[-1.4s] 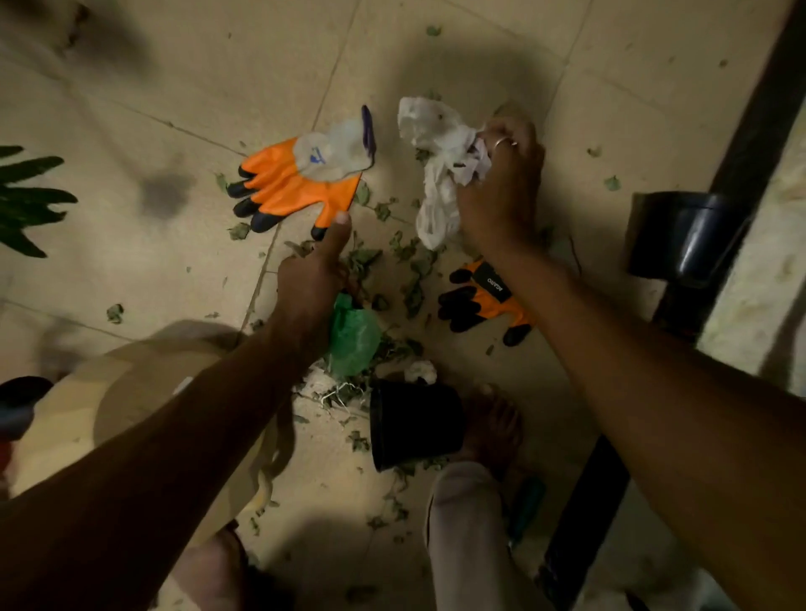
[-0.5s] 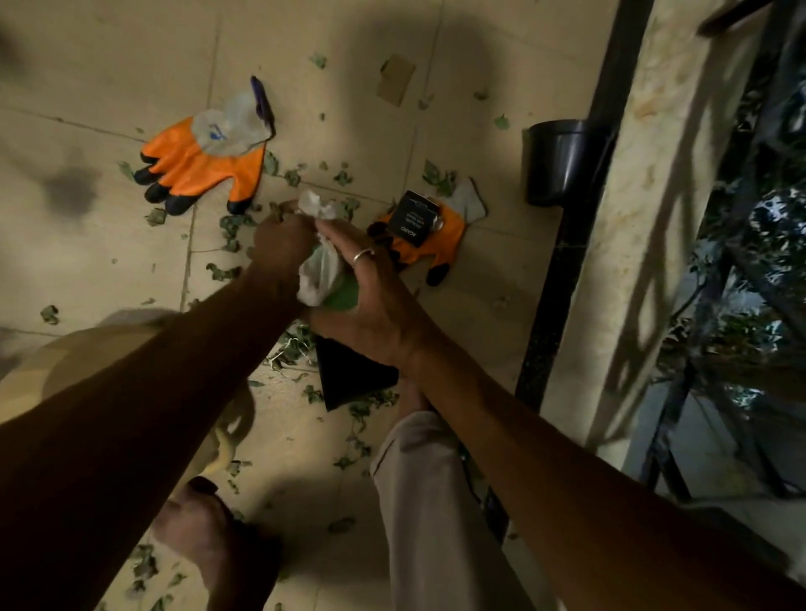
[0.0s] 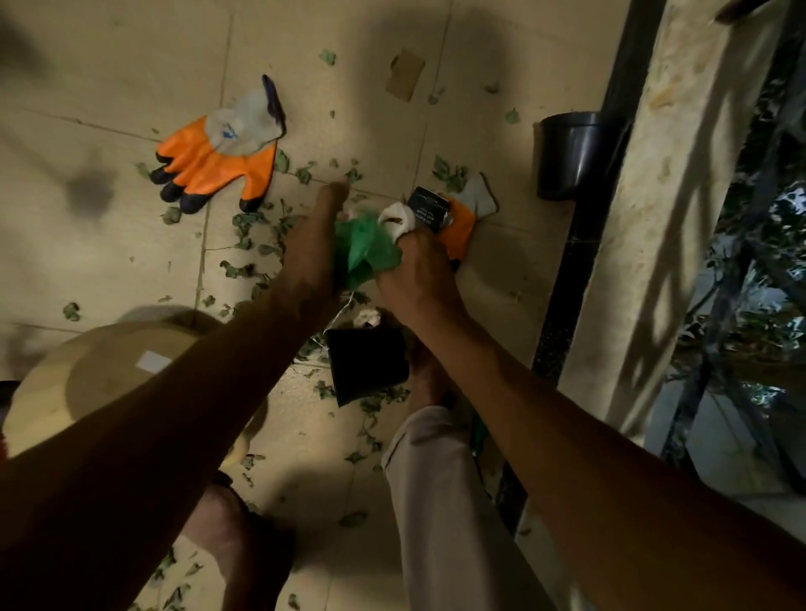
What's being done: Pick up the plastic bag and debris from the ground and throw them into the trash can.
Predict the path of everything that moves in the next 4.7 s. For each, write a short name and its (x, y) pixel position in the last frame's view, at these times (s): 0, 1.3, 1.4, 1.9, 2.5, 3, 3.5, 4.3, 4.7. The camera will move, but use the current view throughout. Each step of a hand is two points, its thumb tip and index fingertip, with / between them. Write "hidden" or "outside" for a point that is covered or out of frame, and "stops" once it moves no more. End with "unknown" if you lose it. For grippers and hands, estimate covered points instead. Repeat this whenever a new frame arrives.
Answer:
green plastic bag: (365, 248) (349, 293) (356, 294) (346, 301) (353, 264) (323, 281) (322, 271) (89, 484) hidden
large crumpled white tissue: (395, 220) (365, 257) (379, 255) (362, 266) hidden hidden hidden hidden hidden
black printed cardboard tag: (428, 209) (424, 214) (419, 214) (436, 208) (389, 223) (310, 207) (301, 212) outside hidden
brown cardboard scrap: (404, 74) (404, 74) (404, 74) (404, 74) (404, 74) (404, 74) (397, 116) (186, 21) hidden
left hand: (349, 179)/(375, 212) (372, 262)/(368, 263) (384, 254)/(366, 257) (354, 271)/(353, 249) (374, 171)/(392, 214) (345, 238)/(344, 216) (344, 218)/(328, 221) (104, 271)/(123, 204) unknown
right hand: (375, 250)/(378, 233) (431, 251)/(431, 220) (427, 242)/(430, 197) (437, 209)/(437, 195) (407, 205)/(413, 200) (399, 123)/(405, 92) (388, 111)/(402, 92) (124, 317)/(101, 339) unknown

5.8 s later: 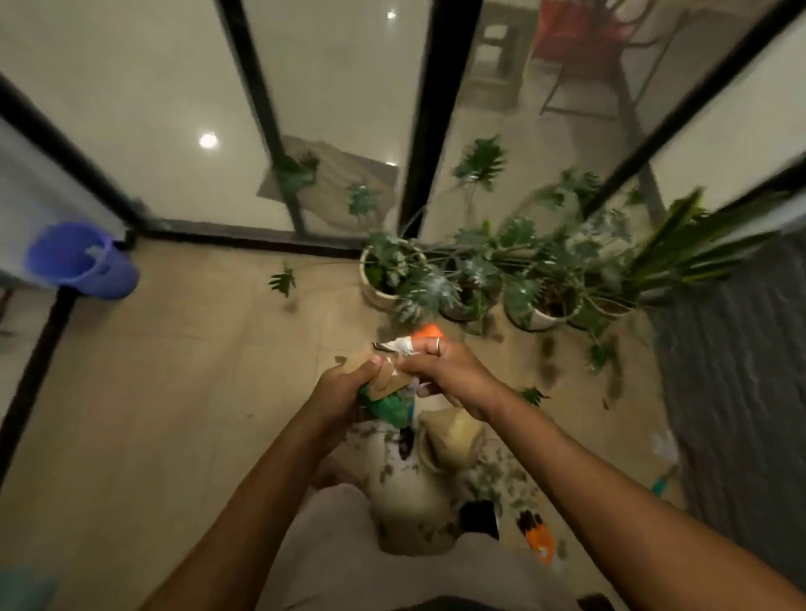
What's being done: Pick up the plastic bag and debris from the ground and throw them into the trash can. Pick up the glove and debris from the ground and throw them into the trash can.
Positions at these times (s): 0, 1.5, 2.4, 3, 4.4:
green plastic bag: (390, 406) (71, 269) (64, 279) (64, 279) hidden
brown cardboard scrap: (387, 375) (34, 253) (75, 261) (75, 261) hidden
left hand: (379, 361)/(389, 368) outside (9, 225)/(18, 230) (97, 187)/(112, 197) (495, 387)/(493, 396)
right hand: (396, 361)/(396, 360) outside (36, 198)/(32, 196) (137, 198)/(142, 195) (511, 474)/(518, 469)

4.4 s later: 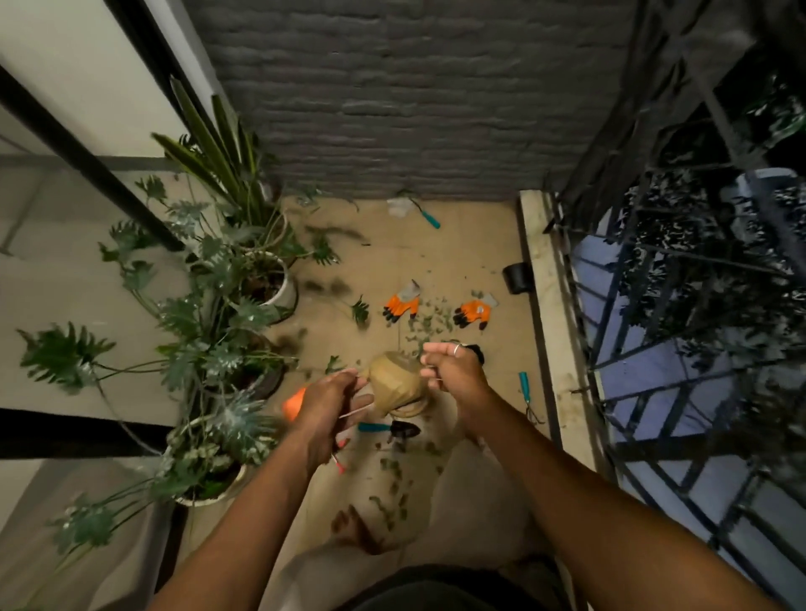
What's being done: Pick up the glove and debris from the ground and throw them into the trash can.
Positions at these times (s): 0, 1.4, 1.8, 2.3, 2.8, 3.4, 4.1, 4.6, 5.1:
small black printed scrap: hidden hidden hidden hidden (362, 249) (347, 296) (350, 304) (359, 304) (371, 303)
folded brown cardboard piece: hidden hidden hidden hidden (324, 291) (324, 291) (354, 295) (377, 298) (387, 306)
left hand: (352, 371)/(360, 372) (336, 197)/(339, 193) (357, 213)/(363, 212) (372, 257)/(375, 260) (359, 260)/(361, 261) (348, 294)/(348, 290) (349, 294)/(355, 298) (354, 290)/(368, 287) (365, 292)/(372, 289)
right hand: (428, 359)/(423, 351) (363, 175)/(355, 172) (361, 197)/(364, 202) (370, 238)/(363, 237) (362, 248)/(366, 249) (338, 280)/(329, 281) (344, 290)/(340, 284) (376, 283)/(376, 284) (376, 295)/(376, 290)

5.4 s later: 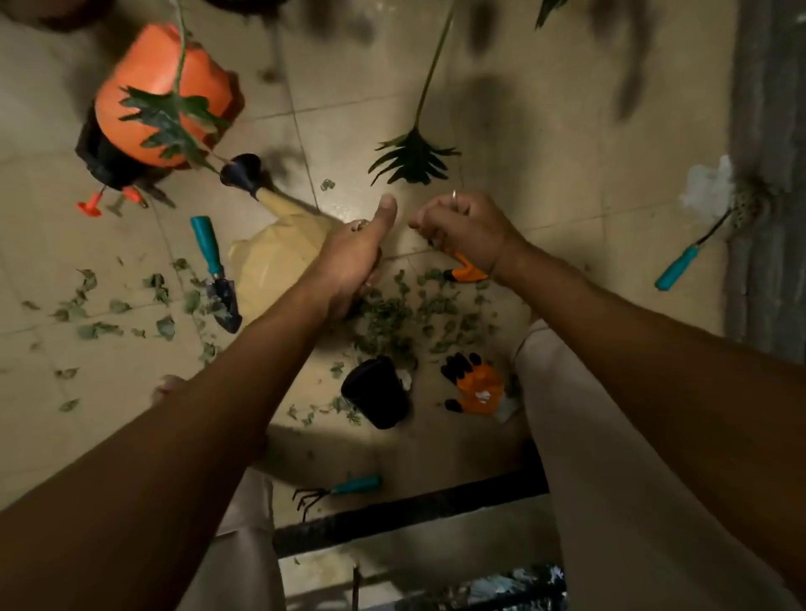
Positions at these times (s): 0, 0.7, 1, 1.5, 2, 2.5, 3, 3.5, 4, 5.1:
small black printed scrap: (358, 226) (349, 335) (357, 335) (362, 340) (356, 338) (349, 352) (355, 345) (363, 338) (353, 358) hidden
crumpled white paper ball: (404, 378) (404, 378) (404, 378) (404, 378) (403, 374) (410, 361) (418, 330) (410, 329) (371, 365) (332, 371)
black plastic pot: (377, 392) (377, 392) (377, 392) (377, 392) (377, 392) (377, 392) (377, 392) (377, 392) (377, 392) (413, 281)
left hand: (390, 190)/(386, 247) (375, 309)/(359, 346) (374, 318)/(370, 345) (378, 321)/(375, 349) (371, 320)/(375, 346) (363, 332)/(369, 358) (371, 333)/(376, 339) (377, 320)/(389, 330) (377, 361)/(379, 352) (309, 336)/(334, 355)
right hand: (418, 215)/(412, 231) (397, 322)/(396, 325) (419, 353)/(427, 344) (425, 344)/(432, 321) (407, 370)/(401, 362) (408, 363)/(412, 361) (417, 335)/(416, 329) (409, 334)/(411, 333) (384, 377)/(403, 384) (448, 280)/(436, 287)

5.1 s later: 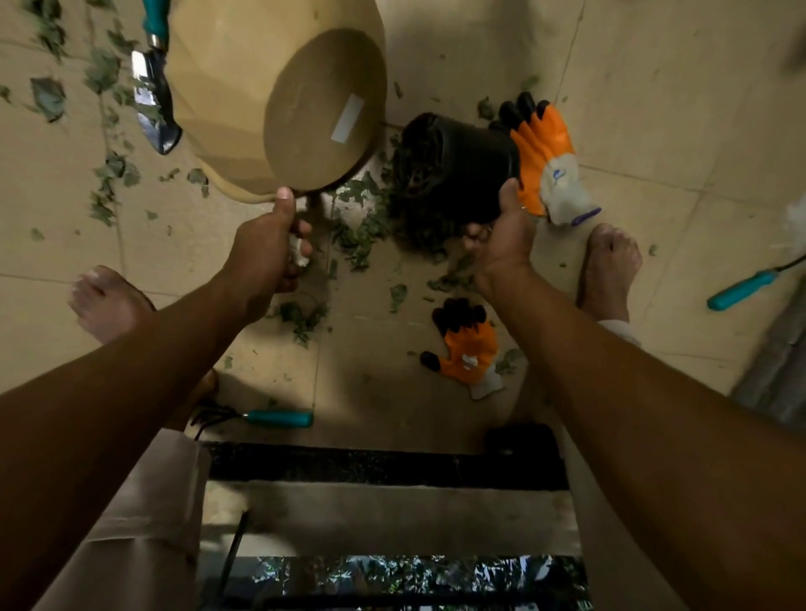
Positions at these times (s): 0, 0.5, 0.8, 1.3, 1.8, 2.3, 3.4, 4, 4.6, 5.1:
crumpled white paper ball: (298, 252) (389, 276) (494, 304) (478, 303) (464, 302) (449, 301) hidden hidden hidden hidden
black plastic pot: (456, 170) (429, 161) stops
small white paper scrap: (470, 362) (470, 362) (470, 362) (470, 356) (470, 321) (423, 302) hidden hidden hidden hidden
beige watering can: (275, 88) (275, 88) (275, 88) (275, 88) (275, 88) (275, 88) (275, 88) (306, 85) outside outside
left hand: (281, 182)/(309, 229) (379, 199)/(389, 258) (468, 231)/(468, 296) (470, 283)/(462, 317) (486, 278)/(466, 306) (424, 266)/(454, 261) (228, 189)/(291, 235) (122, 167)/(160, 220) (131, 200)/(158, 251) (18, 142)/(56, 228)
right hand: (508, 184)/(483, 191) (497, 236)/(493, 240) (503, 319)/(501, 321) (468, 352)/(479, 357) (481, 317)/(479, 315) (425, 280)/(419, 283) (246, 283)/(253, 290) (216, 166)/(155, 23) (295, 12)/outside (66, 74)/(71, 48)

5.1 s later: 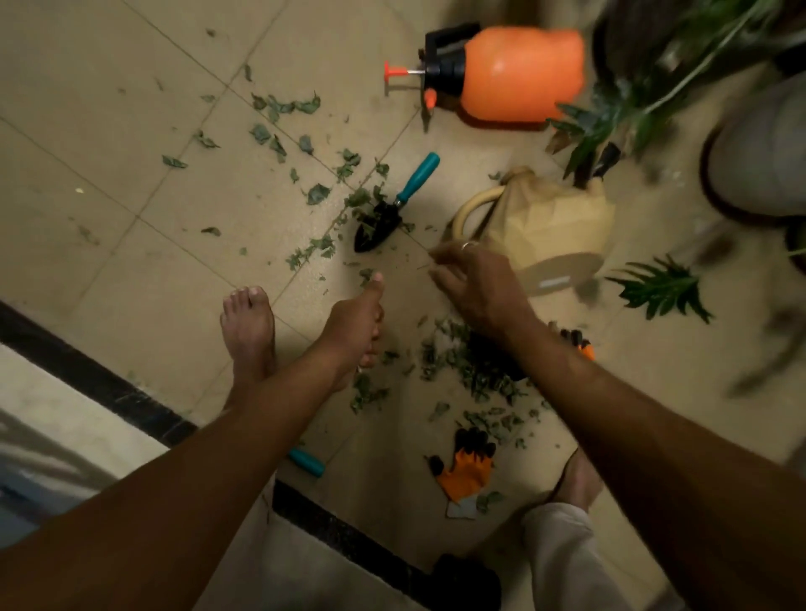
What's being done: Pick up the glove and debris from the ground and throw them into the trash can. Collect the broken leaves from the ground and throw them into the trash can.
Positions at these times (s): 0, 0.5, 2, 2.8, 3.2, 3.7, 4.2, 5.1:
folded brown cardboard piece: hidden (289, 246) hidden hidden outside outside outside hidden
left hand: (377, 271)/(372, 317) (93, 60)/(226, 128) unknown
right hand: (429, 268)/(427, 251) (90, 118)/(85, 108) unknown

